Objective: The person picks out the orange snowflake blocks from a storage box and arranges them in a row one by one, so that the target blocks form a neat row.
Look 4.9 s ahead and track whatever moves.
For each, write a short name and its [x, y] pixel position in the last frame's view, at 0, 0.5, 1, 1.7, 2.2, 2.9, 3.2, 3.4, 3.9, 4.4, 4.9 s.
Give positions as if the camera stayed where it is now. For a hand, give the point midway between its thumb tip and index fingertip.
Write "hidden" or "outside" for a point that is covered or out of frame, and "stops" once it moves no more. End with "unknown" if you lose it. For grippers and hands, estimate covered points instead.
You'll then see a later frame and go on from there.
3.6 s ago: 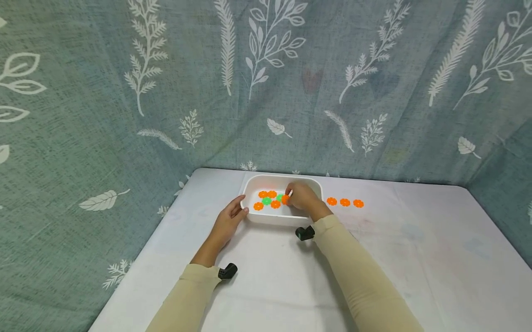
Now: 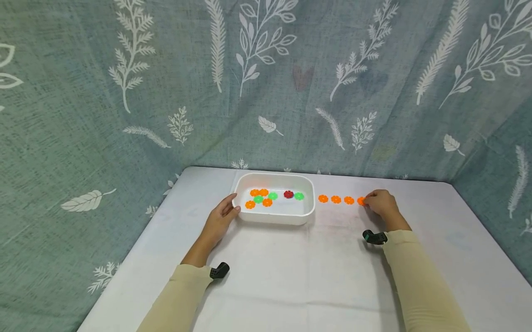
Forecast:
right hand: [355, 200] [357, 200] [342, 190] [305, 180] [279, 182] [258, 193] [257, 202] stops

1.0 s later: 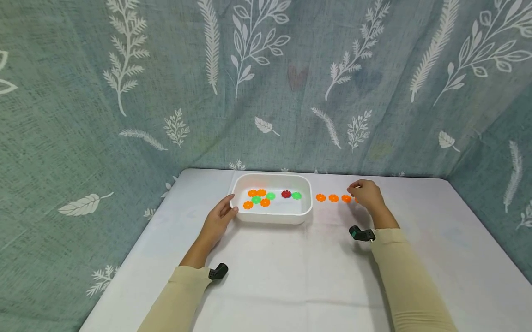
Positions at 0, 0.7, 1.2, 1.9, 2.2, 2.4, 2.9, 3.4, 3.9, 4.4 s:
right hand: [339, 189] [302, 180] [276, 182] [256, 193] [255, 203] [256, 204] [256, 204] [257, 203] [257, 204] [264, 204]

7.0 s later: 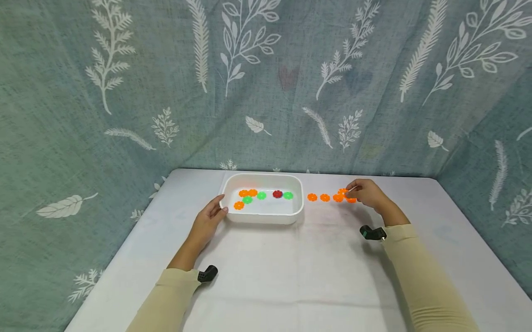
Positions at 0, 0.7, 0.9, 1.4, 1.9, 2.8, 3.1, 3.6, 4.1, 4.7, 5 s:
orange snowflake block: [343, 193] [361, 197] stops
right hand: [335, 192] [354, 195] [356, 196] [355, 197] [355, 198] [356, 199] [356, 199] [357, 198] [336, 182] [290, 175] [270, 176]

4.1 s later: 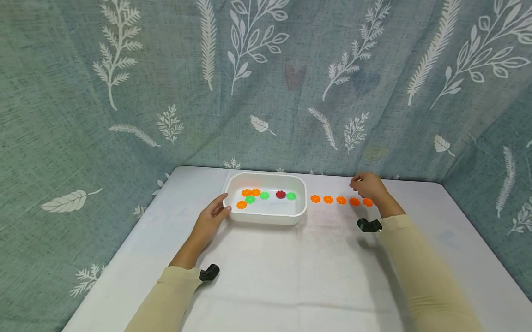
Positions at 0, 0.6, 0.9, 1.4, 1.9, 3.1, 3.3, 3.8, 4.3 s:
right hand: [340, 184] [295, 176] [274, 176] [250, 185] [232, 196] [233, 205] [234, 205] [233, 204] [234, 199]

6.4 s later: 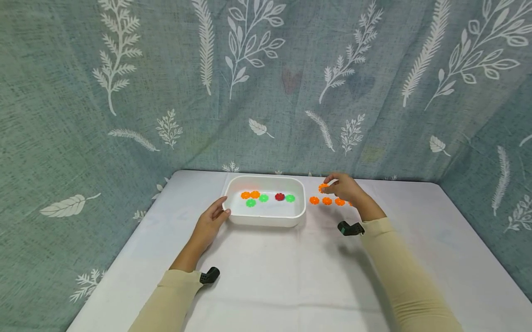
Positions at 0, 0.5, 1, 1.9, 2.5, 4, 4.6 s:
orange snowflake block: [323, 187] [343, 186] [359, 191] [376, 199] stops
right hand: [313, 187] [331, 186] [348, 190] [366, 198] [368, 201] [355, 187] [313, 174]

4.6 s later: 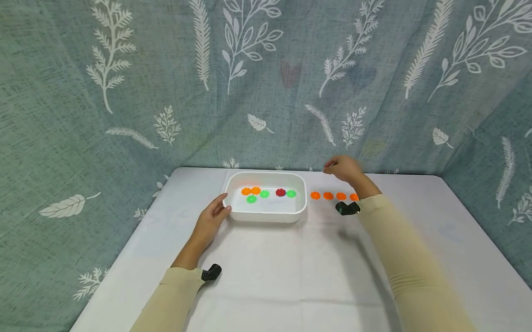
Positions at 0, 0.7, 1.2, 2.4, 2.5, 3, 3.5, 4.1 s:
right hand: [313, 170] [264, 173] [245, 182] [248, 196] [247, 196] [249, 197] [250, 196] [257, 186]

